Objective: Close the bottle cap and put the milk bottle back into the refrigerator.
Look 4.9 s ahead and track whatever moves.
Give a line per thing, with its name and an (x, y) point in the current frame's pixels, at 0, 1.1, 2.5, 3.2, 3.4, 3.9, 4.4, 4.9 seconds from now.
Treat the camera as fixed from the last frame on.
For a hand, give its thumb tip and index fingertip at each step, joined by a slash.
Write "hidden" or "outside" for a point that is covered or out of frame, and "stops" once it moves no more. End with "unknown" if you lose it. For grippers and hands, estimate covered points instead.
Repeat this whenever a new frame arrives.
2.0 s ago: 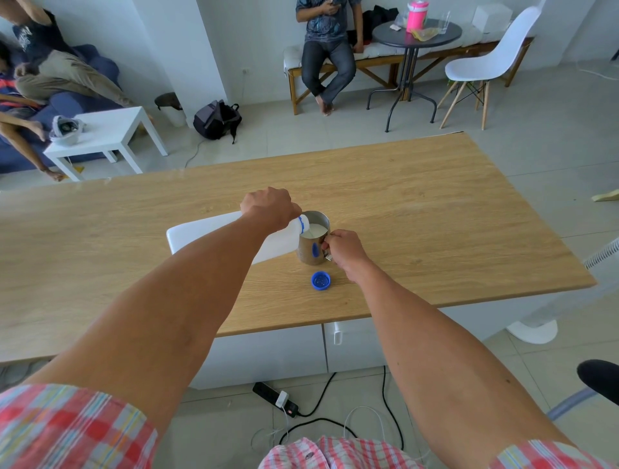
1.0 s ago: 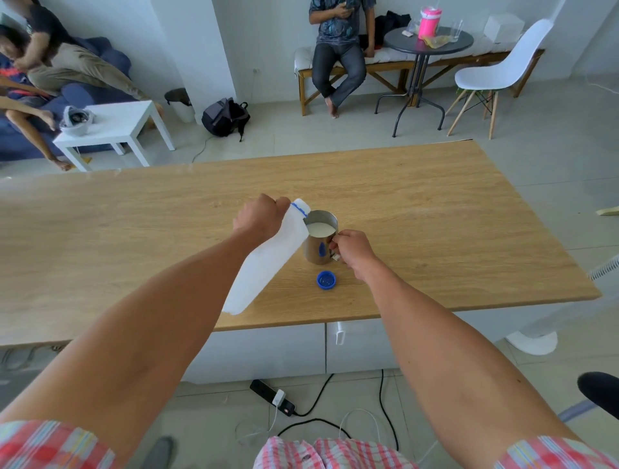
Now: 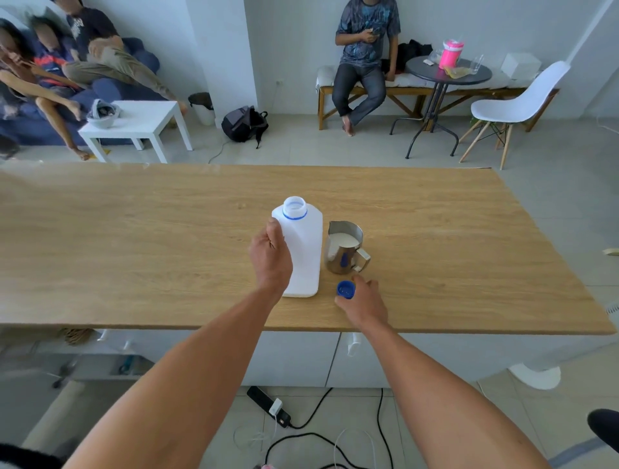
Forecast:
white plastic milk bottle: (300, 250) (300, 250) (299, 251) (298, 248) (299, 249) (300, 248) (285, 248) (244, 254)
blue bottle cap: (345, 289) (295, 201) (286, 200) (286, 199) (288, 199) (297, 203) (282, 197) (220, 199)
left hand: (271, 222)/(274, 248) (269, 233)/(271, 247) (264, 234)/(274, 248) (260, 233)/(277, 245) (262, 233)/(279, 246) (274, 219)/(270, 245) (259, 218)/(253, 246) (203, 231)/(211, 251)
right hand: (337, 296)/(351, 283) (309, 210)/(283, 197) (277, 204)/(300, 198) (274, 196)/(307, 206) (271, 197)/(311, 208) (327, 250)/(311, 258) (309, 246)/(287, 252) (272, 245)/(252, 261)

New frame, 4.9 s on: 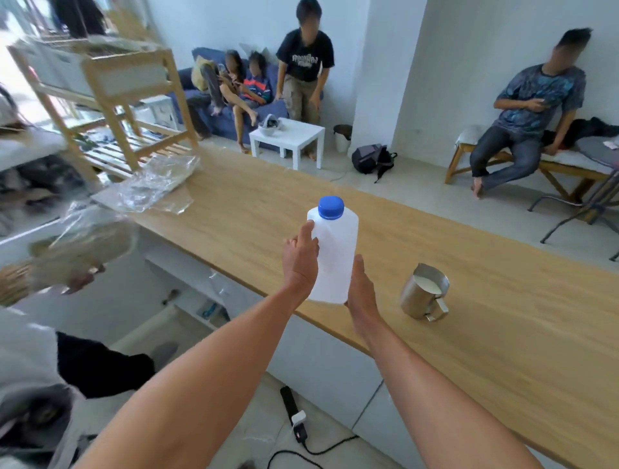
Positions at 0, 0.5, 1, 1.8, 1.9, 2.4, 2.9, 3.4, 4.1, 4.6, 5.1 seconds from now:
white plastic milk bottle: (332, 254) (154, 320) outside hidden hidden hidden hidden hidden hidden hidden outside
blue bottle cap: (331, 206) (122, 262) outside hidden hidden hidden hidden hidden hidden hidden hidden
left hand: (311, 224)/(310, 241) (101, 299)/(108, 329) outside unknown
right hand: (356, 257)/(334, 265) (186, 303)/(170, 326) outside unknown

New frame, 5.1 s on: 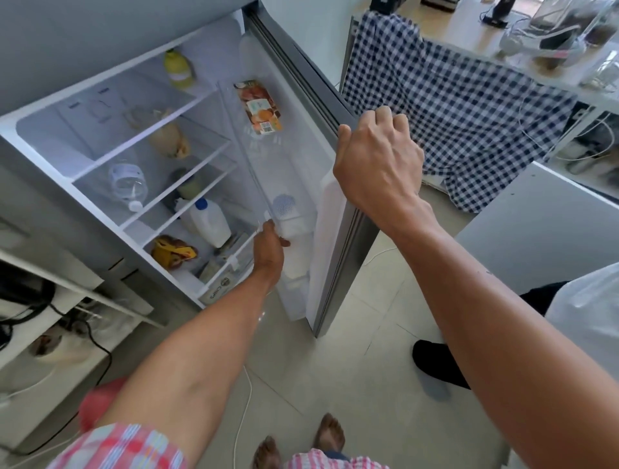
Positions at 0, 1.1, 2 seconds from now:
gray lower refrigerator door: (314, 184) (205, 240) (214, 193)
left hand: (269, 224)/(286, 233) (143, 197)/(162, 208) (109, 175)/(48, 147)
right hand: (350, 120)/(365, 125) (201, 143)/(210, 173) (156, 157)/(126, 103)

